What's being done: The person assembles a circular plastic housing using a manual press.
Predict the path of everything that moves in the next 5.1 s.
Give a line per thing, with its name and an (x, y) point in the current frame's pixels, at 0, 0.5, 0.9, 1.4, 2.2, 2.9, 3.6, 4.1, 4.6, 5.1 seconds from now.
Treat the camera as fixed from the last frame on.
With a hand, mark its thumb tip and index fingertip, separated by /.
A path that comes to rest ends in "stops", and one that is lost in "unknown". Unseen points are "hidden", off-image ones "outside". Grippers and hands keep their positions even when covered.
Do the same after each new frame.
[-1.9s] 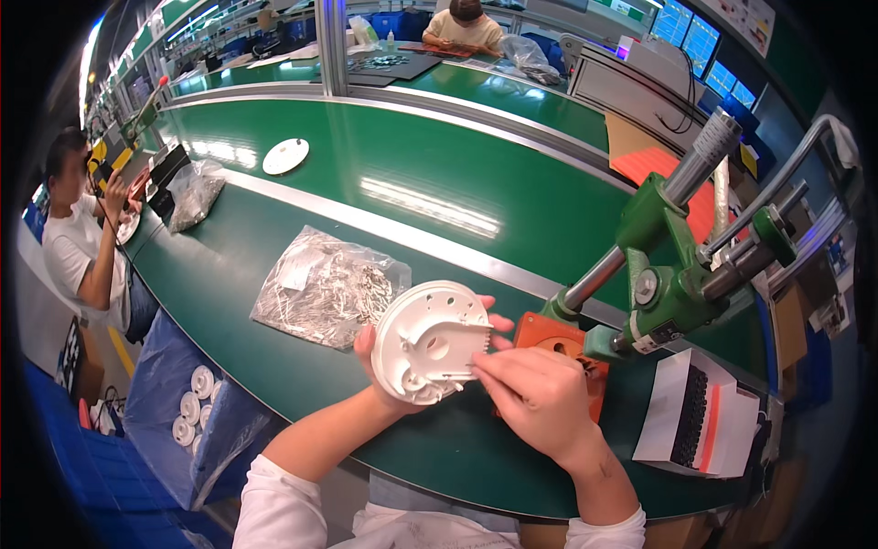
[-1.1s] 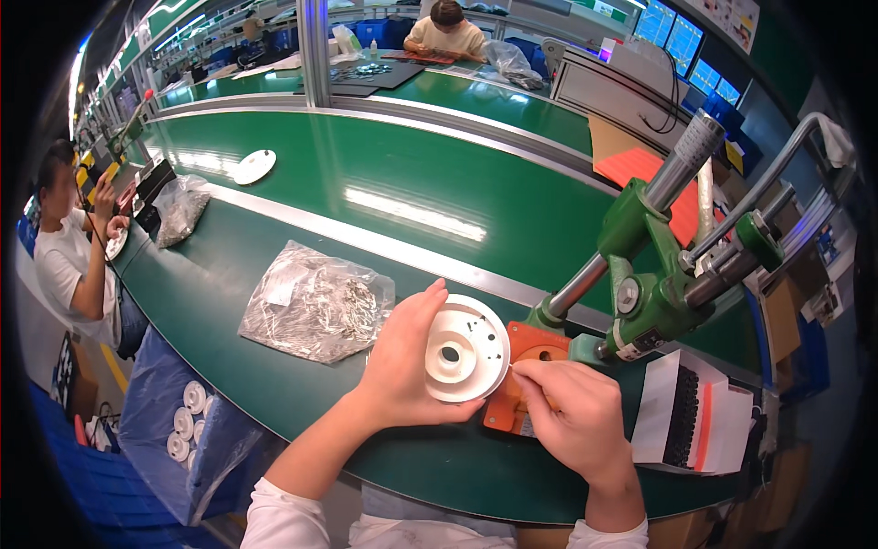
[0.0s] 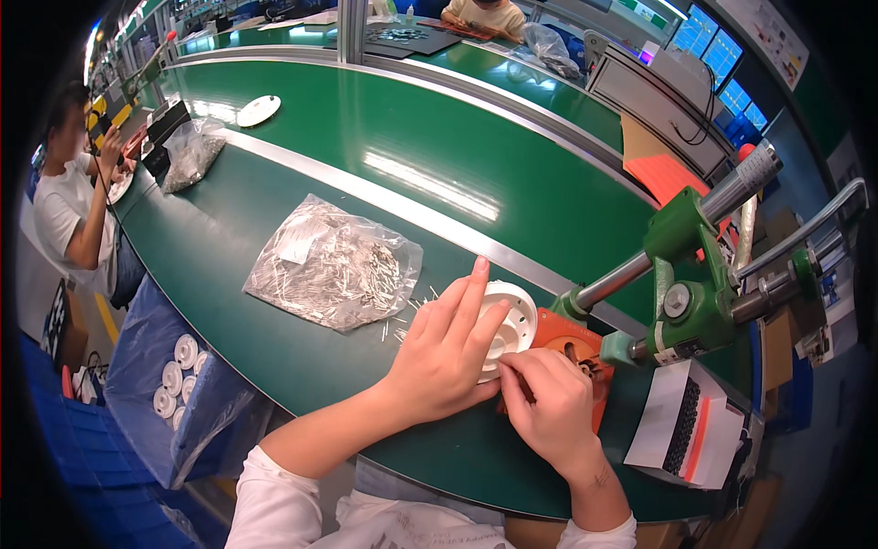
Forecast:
white round plastic housing: (497, 331) (495, 330) (497, 330) (494, 332) (487, 340) (447, 323) (407, 289) (418, 296) (451, 332) (450, 336)
left hand: (500, 367)/(506, 297) (500, 366)/(503, 296) (498, 370)/(502, 295) (500, 366)/(498, 294) (496, 377)/(492, 292) (366, 266)/(472, 259) (326, 249)/(434, 225) (339, 254)/(445, 230) (407, 317)/(464, 257) unknown
right hand: (506, 373)/(508, 360) (502, 368)/(505, 360) (500, 367)/(503, 361) (499, 366)/(502, 362) (504, 363)/(503, 353) (503, 312)/(479, 301) (486, 364)/(487, 368) (493, 369)/(489, 366) stops

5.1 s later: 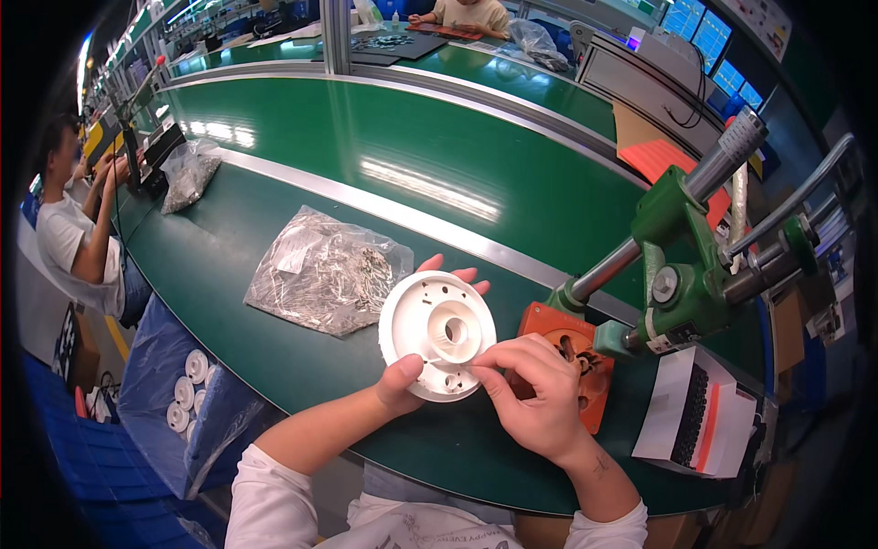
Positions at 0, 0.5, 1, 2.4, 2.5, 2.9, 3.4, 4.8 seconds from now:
white round plastic housing: (438, 335) (437, 339) (478, 377) (562, 378) (565, 378) (555, 374) (559, 373) (566, 372)
press lever with red knob: (739, 192) (739, 192) (739, 192) (739, 192) (739, 192) (739, 192) (739, 192) (660, 377)
right hand: (480, 370)/(482, 363) (478, 373)/(481, 362) (530, 398)/(524, 360) (612, 377)/(598, 368) (614, 378)/(603, 363) (597, 385)/(597, 364) (767, 318)/(776, 283) (631, 410)/(653, 366)

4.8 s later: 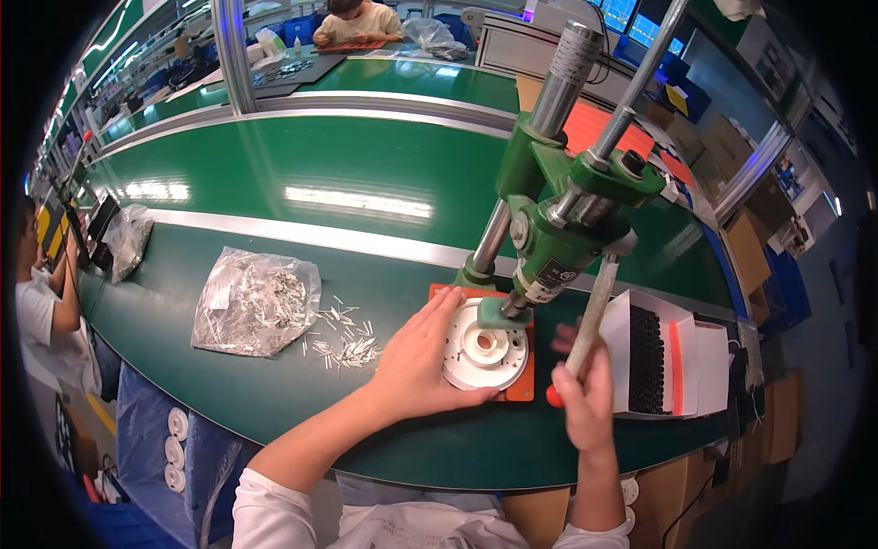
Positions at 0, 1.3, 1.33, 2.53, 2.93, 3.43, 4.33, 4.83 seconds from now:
white round plastic housing: (484, 346) (485, 346) (491, 348) (494, 347) (479, 366) (477, 373) (468, 384) (458, 386)
press lever with red knob: (589, 329) (622, 145) (626, 155) (619, 160) stops
small black plastic part: hidden hidden hidden (684, 333) (556, 377) (516, 370) (506, 395) (493, 401)
left hand: (484, 387)/(453, 287) (491, 390)/(462, 297) (491, 391)/(465, 297) (486, 398)/(463, 292) (474, 420)/(441, 303) (476, 430)/(452, 320) (463, 447)/(457, 328) (458, 452)/(453, 347)
right hand: (562, 369)/(579, 321) (627, 117)/(616, 126) (620, 128)/(608, 137) (677, 339)/(678, 336) (536, 386)/(546, 363) (515, 387)/(518, 370) (508, 408)/(502, 386) (491, 414)/(495, 399)

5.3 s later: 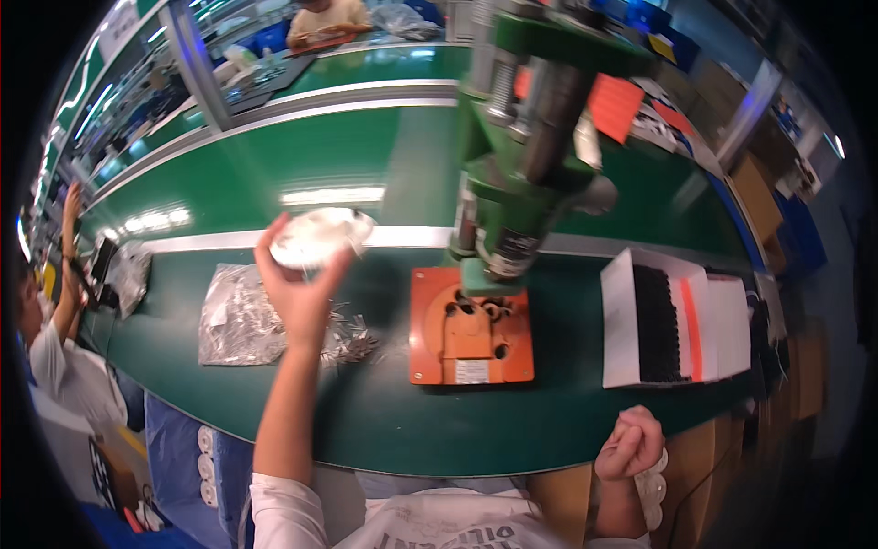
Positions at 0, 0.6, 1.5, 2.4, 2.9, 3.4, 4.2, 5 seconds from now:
white round plastic housing: (321, 237) (262, 224) (183, 207) stops
white round plastic housing: hidden hidden (646, 462) (309, 340) (278, 302) (306, 322) (355, 363) (373, 364)
small black plastic part: (357, 214) hidden hidden (277, 172) (277, 172) (277, 172) (277, 172) hidden
small metal pin: hidden hidden hidden hidden hidden hidden (366, 336) (368, 358)
left hand: (350, 259)/(288, 220) (302, 202)/(283, 177) (347, 316)/(350, 293) (280, 346)/(311, 256) (211, 314)/(291, 246) (228, 325)/(345, 259) (314, 412)/(392, 294) (407, 441)/(365, 288)
right hand: (623, 428)/(619, 413) (609, 442)/(602, 445) (645, 458)/(640, 463) (340, 397)/(333, 370) (392, 361)/(396, 362) (395, 373)/(392, 368) (398, 348)/(382, 327) (391, 371)/(379, 356)

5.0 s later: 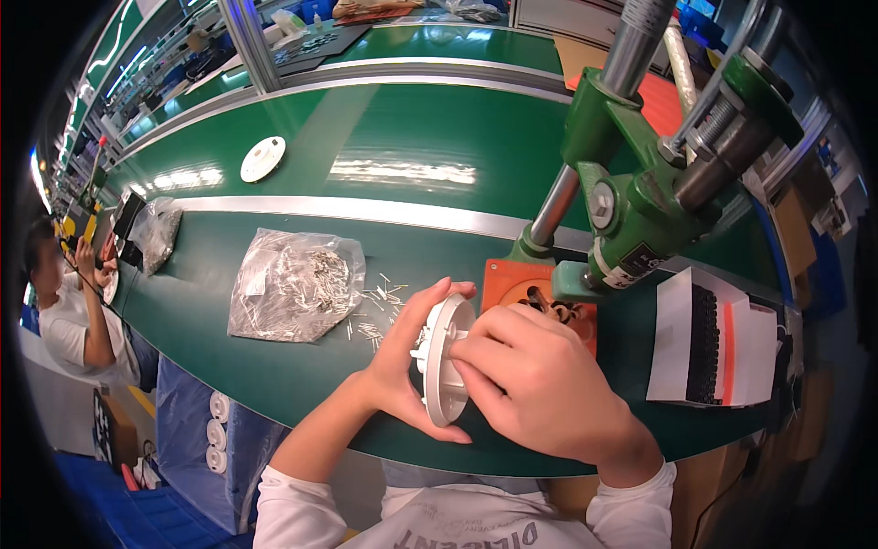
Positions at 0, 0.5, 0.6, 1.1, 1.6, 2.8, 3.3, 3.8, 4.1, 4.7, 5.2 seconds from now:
white round plastic housing: (444, 360) (441, 358) (441, 358) (443, 360) (443, 361) (419, 356) (311, 280) (334, 282) (349, 294) (399, 342) (399, 344)
small metal pin: hidden hidden hidden hidden hidden hidden hidden hidden hidden (389, 354) (410, 343)
left hand: (464, 440)/(448, 278) (461, 440)/(443, 278) (463, 438)/(444, 277) (468, 434)/(443, 282) (466, 439)/(441, 283) (414, 452)/(428, 273) (226, 310)/(326, 214) (238, 307)/(352, 216) (253, 301)/(384, 230) (322, 389)/(446, 268) (347, 405)/(433, 261)
right hand: (470, 371)/(461, 355) (472, 380)/(458, 361) (473, 381)/(459, 362) (475, 378)/(461, 363) (474, 384)/(463, 371) (415, 333)/(415, 327) (448, 319)/(442, 319) (435, 297)/(431, 299) (462, 318)/(459, 315) (416, 361)/(410, 346) (437, 352)/(433, 339)

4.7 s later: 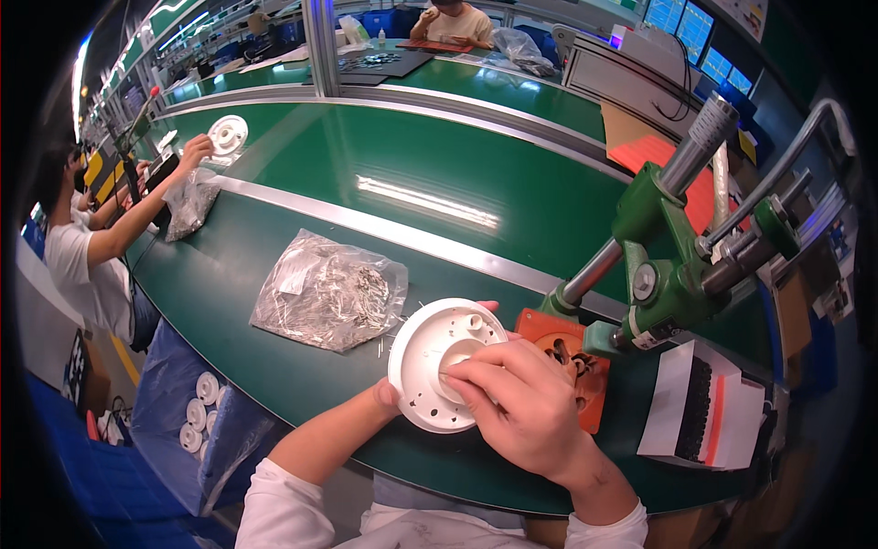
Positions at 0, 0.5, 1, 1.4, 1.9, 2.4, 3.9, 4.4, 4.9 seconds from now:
white round plastic housing: (447, 365) (446, 366) (455, 372) (457, 374) (459, 376) hidden (470, 402) (472, 423) (553, 387)
small metal pin: (440, 373) (463, 367) hidden hidden hidden hidden hidden hidden hidden
left hand: (380, 394)/(491, 307) (403, 412)/(479, 299) (409, 452)/(475, 291) unknown
right hand: (462, 384)/(463, 369) (484, 379)/(486, 366) (469, 395)/(474, 383) (472, 397)/(475, 389) (466, 395)/(472, 390) (465, 397)/(468, 389) (532, 408)/(537, 360) (526, 437)/(529, 402) (590, 390)/(590, 370)

